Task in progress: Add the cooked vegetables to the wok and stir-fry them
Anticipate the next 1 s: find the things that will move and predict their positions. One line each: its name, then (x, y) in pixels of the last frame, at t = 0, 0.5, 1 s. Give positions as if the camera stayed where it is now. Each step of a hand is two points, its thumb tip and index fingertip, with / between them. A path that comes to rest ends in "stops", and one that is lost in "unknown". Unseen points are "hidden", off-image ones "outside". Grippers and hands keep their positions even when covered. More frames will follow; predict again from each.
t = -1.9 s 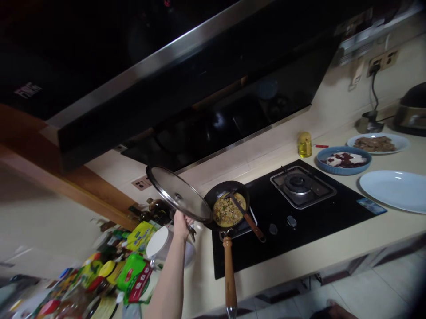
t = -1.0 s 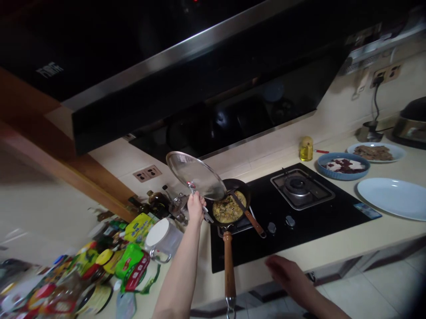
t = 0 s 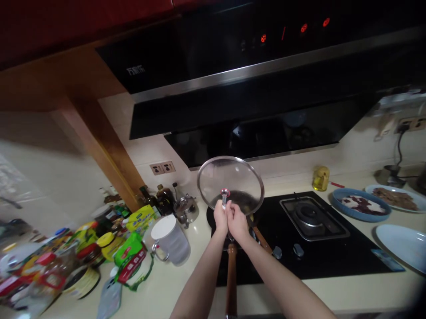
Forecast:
right hand: (229, 208)/(227, 208) (233, 219)/(233, 215) (234, 213)/(234, 210)

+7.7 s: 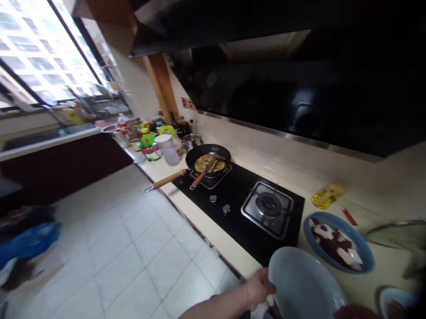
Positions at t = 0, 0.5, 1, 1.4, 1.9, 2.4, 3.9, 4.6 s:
empty pale blue oval plate: (306, 285) (147, 208) (155, 172) stops
metal spatula with wooden handle: (203, 175) (203, 175) (203, 175) (202, 164) (191, 168) (221, 150) (214, 153) (219, 156)
crumpled white tissue: (261, 309) (125, 237) (146, 193) (143, 202) (142, 202) hidden hidden hidden
left hand: (285, 289)/(283, 277) (135, 220)/(137, 217) (150, 182)/(149, 180) (154, 180)/(160, 187) (158, 184)/(167, 189) stops

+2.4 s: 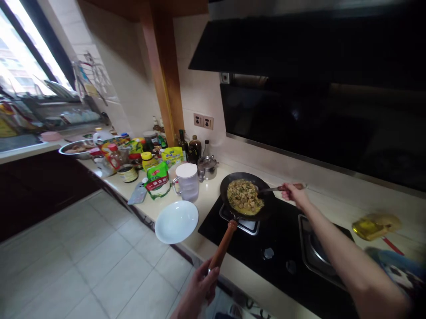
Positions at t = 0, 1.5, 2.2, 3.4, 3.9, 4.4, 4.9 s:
metal spatula with wooden handle: (280, 189) (274, 194) (272, 195) (280, 193) (259, 204) (269, 233) (280, 192)
left hand: (220, 265)/(218, 259) (219, 263)/(219, 259) (221, 260)/(219, 256) (220, 267)/(217, 259) (219, 264)/(216, 258) (226, 272)/(222, 261) (222, 271)/(218, 257)
right hand: (281, 181)/(281, 186) (279, 189)/(277, 191) (279, 191)/(277, 192) (280, 187)/(280, 192) (262, 208)/(255, 205) (279, 249)/(269, 249) (282, 183)/(281, 188)

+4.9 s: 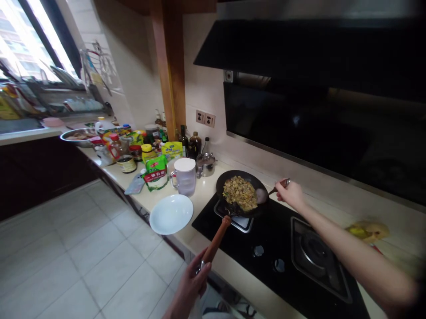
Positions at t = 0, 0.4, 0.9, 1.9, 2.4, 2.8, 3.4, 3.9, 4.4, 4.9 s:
metal spatula with wooden handle: (274, 191) (270, 183) (269, 192) (270, 195) (273, 202) (265, 206) (261, 208) (270, 199) (273, 200) (277, 200)
left hand: (211, 260)/(208, 248) (206, 253)/(207, 248) (204, 246)/(207, 245) (206, 252)/(209, 247) stops
right hand: (276, 182)/(275, 186) (275, 181)/(274, 182) (275, 199)/(269, 195) (276, 200)/(271, 197) (280, 210)/(278, 205) (270, 215)/(267, 209) (269, 217)/(265, 211) (275, 202)/(272, 200) unknown

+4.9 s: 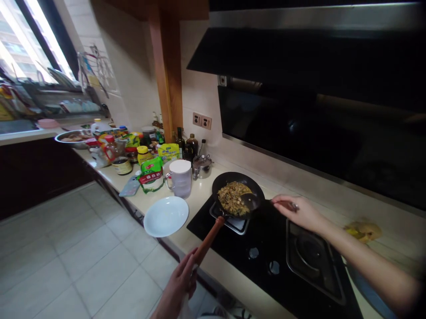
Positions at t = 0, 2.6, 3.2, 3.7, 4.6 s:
metal spatula with wooden handle: (270, 201) (251, 213) stops
left hand: (196, 253)/(200, 251) outside outside outside (193, 317)/(191, 317)
right hand: (274, 205)/(269, 205) outside outside outside (229, 312)/(225, 311)

